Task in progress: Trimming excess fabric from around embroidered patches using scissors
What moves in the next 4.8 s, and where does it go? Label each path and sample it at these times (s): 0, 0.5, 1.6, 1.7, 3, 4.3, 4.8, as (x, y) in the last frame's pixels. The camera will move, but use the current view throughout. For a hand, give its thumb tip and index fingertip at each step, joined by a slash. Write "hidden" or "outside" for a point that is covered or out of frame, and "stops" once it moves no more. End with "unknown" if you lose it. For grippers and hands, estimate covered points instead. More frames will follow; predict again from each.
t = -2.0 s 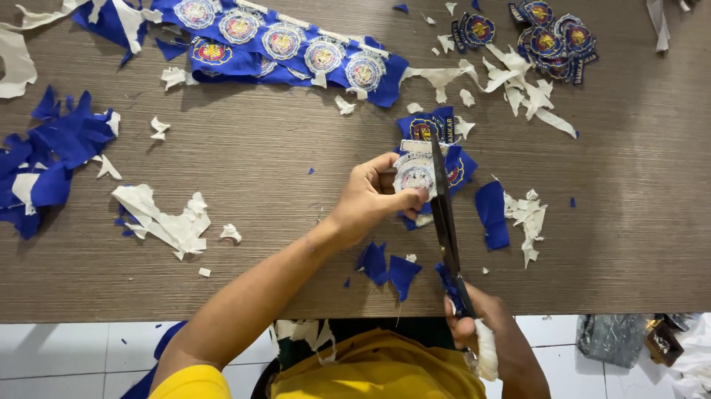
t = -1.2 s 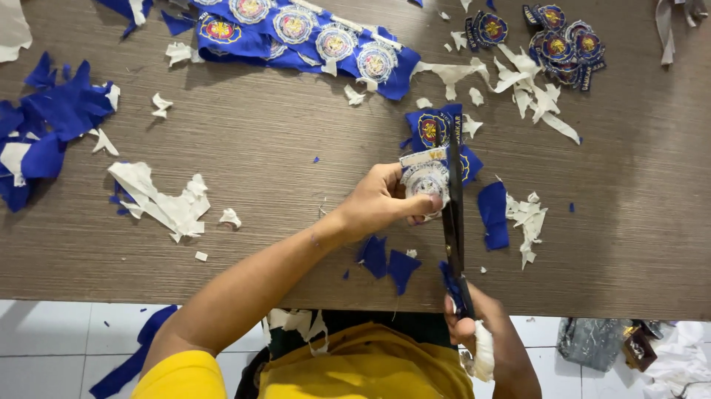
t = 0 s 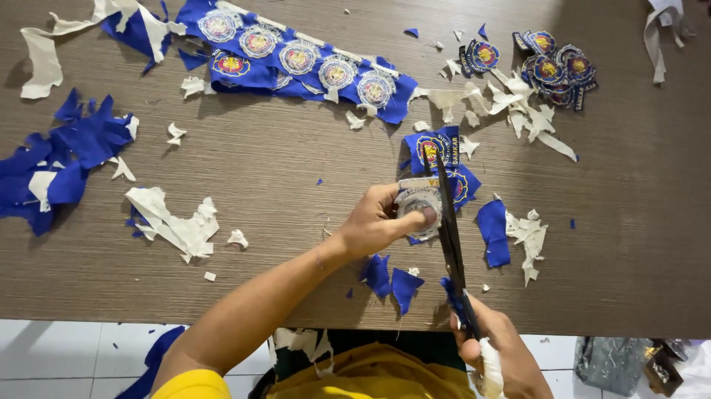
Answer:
round embroidered patch with white backing: (419, 207) (419, 205) (422, 206) (420, 206) (421, 211) (424, 226) (445, 234)
left hand: (431, 218)/(430, 213) (431, 217)/(432, 212) (431, 204)/(426, 208) (429, 205)/(426, 207) (431, 208)/(425, 212) (431, 211)/(426, 207) (435, 222)/(403, 217)
right hand: (469, 337)/(454, 333) (479, 332)/(448, 327) (471, 330)/(447, 326) (473, 334)/(444, 324) (460, 326)/(451, 326) (471, 335)/(455, 331) (470, 337)/(443, 327)

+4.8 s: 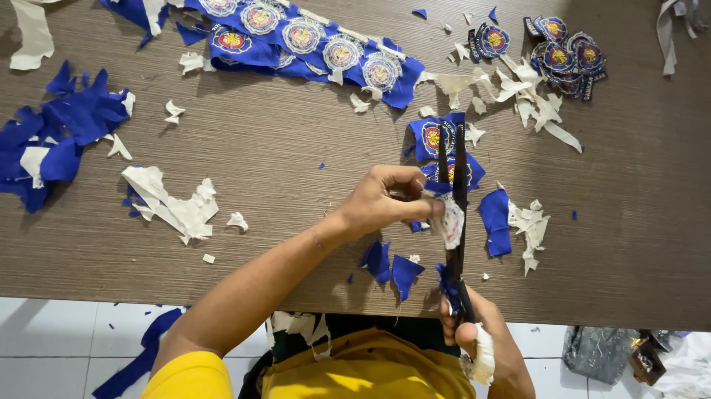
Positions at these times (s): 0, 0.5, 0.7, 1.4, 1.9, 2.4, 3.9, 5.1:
large black scissors: (455, 248) (455, 250) (453, 251) (451, 252) (479, 240) (527, 197) (503, 229) (465, 277)
round embroidered patch with white backing: (450, 221) (455, 220) (458, 218) (456, 221) (470, 208) (467, 243) (444, 227) (426, 201)
left hand: (440, 208)/(407, 202) (441, 210)/(438, 207) (441, 213)/(434, 208) (443, 223)/(421, 221) (442, 209)/(446, 198) (455, 239)/(460, 218) (441, 220)/(436, 204) (437, 212)/(440, 184)
right hand: (471, 324)/(442, 314) (473, 325)/(442, 312) (472, 325)/(441, 313) (467, 327)/(439, 317) (475, 308)/(455, 299) (467, 244)/(477, 257) (476, 287)/(464, 286) (473, 345)/(461, 346)

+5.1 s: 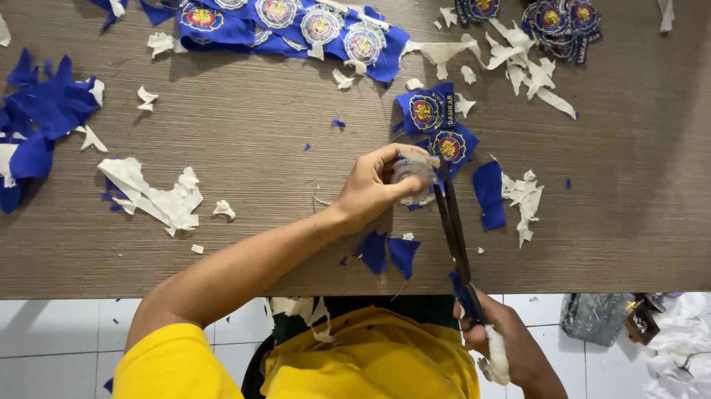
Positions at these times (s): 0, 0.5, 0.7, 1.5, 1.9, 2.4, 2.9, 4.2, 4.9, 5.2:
large black scissors: (458, 250) (449, 237) (449, 236) (443, 232) (444, 233) (450, 236) (442, 231) (453, 237) (452, 245) (448, 241)
round embroidered patch with white backing: (413, 175) (410, 181) (409, 182) (403, 179) (404, 178) (406, 180) (405, 180) (408, 182) (446, 209) (447, 204)
left hand: (425, 185)/(427, 156) (423, 182)/(405, 151) (421, 177)/(399, 153) (418, 173)/(378, 155) (417, 173)/(380, 156) (416, 182)/(391, 154) (417, 174)/(388, 154) (425, 182)/(410, 162) (428, 194)/(426, 194) (428, 203)/(423, 199)
right hand: (468, 317)/(456, 319) (466, 310)/(447, 304) (447, 291)/(445, 303) (455, 300)/(439, 301) (452, 297)/(444, 303) (453, 299)/(456, 309) (451, 301)/(442, 304) (453, 304)/(458, 313) (471, 320)/(448, 308) (462, 317)/(443, 308)

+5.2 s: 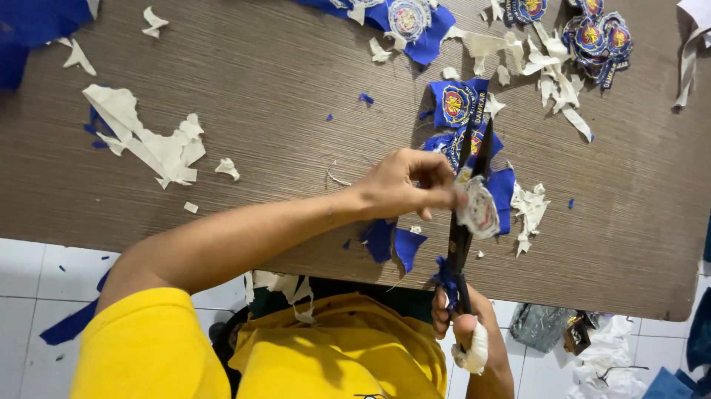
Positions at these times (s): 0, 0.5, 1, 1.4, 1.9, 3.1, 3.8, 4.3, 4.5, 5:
large black scissors: (460, 242) (459, 235) (457, 235) (473, 235) (485, 257) (464, 240) (463, 234) (529, 194) (530, 188) (550, 197)
round embroidered patch with white backing: (478, 205) (478, 200) (471, 198) (478, 186) (445, 206) (440, 211) (438, 209) (463, 222) (452, 221) (467, 224)
left hand: (458, 201)/(451, 195) (458, 187)/(450, 189) (453, 185)/(449, 185) (452, 172)/(447, 169) (455, 172)/(461, 172) (455, 179)/(452, 186) (453, 178)/(451, 184) (462, 201)/(470, 191) (450, 153)/(458, 152) (441, 143)/(452, 121)
right hand: (468, 319)/(441, 306) (466, 313)/(438, 301) (466, 309)/(442, 300) (445, 303)/(450, 297) (503, 332)/(463, 316) (472, 317)/(449, 300) (449, 298)/(457, 306) (463, 252)/(473, 245) (456, 237)/(473, 243) (471, 238)/(485, 246)

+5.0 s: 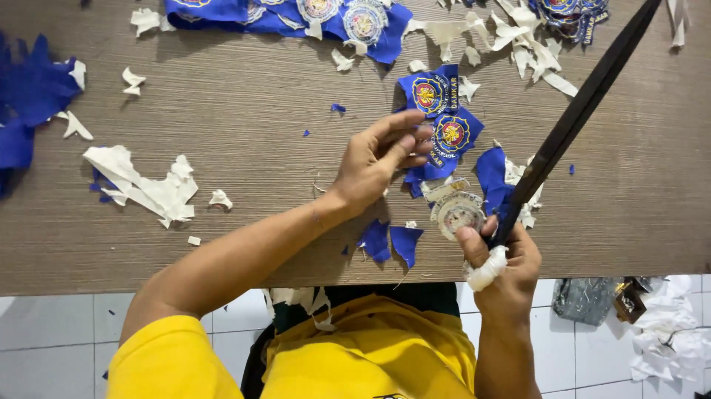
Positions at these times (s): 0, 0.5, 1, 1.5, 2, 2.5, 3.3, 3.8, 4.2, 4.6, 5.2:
large black scissors: (535, 172) (580, 170) (573, 174) (465, 240) (456, 217) (455, 218) (451, 217) (455, 228) (450, 227) (447, 232) (449, 224)
round embroidered patch with white backing: (459, 212) (483, 205) (445, 128) (446, 113) (435, 141) (436, 148) (441, 146) (437, 127) (427, 131) (443, 137) (447, 134)
left hand: (415, 138)/(423, 115) (433, 234)/(446, 210) (429, 157)/(429, 153) (418, 150)/(419, 121) (429, 164)/(415, 129) (432, 170)/(420, 147) (433, 169)/(432, 153) (418, 147)/(425, 134) (415, 145)/(420, 126) (411, 138)/(419, 118) (407, 132)/(418, 112)
right hand: (465, 226)/(480, 231) (498, 212)/(512, 220) (511, 236)/(505, 239) (488, 311)/(469, 313) (451, 283)/(456, 289) (460, 287)/(454, 294) (459, 286)/(450, 296) (477, 300)/(455, 304) (452, 298)/(459, 303) (450, 291)/(455, 302) (467, 293)/(451, 300)

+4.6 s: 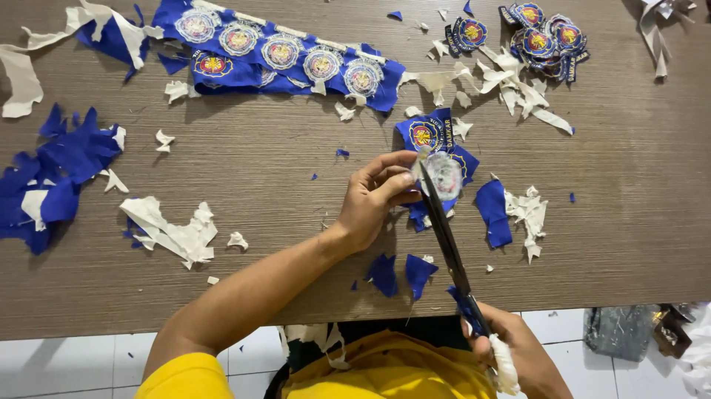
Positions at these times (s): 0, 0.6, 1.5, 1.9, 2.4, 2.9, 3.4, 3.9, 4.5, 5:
large black scissors: (453, 264) (454, 256) (469, 255) (469, 257) (455, 261) (456, 261) (453, 259) (454, 258) (448, 265) (486, 264)
round embroidered patch with white backing: (439, 175) (443, 172) (443, 171) (442, 173) (424, 193) (424, 199) (422, 195) (421, 193) (416, 193) (425, 193)
left hand: (410, 177)/(416, 159) (406, 172)/(414, 153) (415, 186)/(420, 173) (418, 188)/(416, 167) (422, 204)/(400, 183) (420, 207)/(401, 185) (419, 205)/(398, 183) (418, 205)/(399, 182) (401, 199)/(426, 155) (422, 193)/(415, 178)
right hand: (460, 323)/(467, 335) (476, 325)/(461, 332) (472, 330)/(485, 333) (465, 328)/(471, 321) (468, 326)/(464, 335) (468, 323)/(468, 335) (456, 320)/(465, 332) (457, 322)/(469, 336) (466, 335)/(467, 346) (539, 339)/(490, 341)

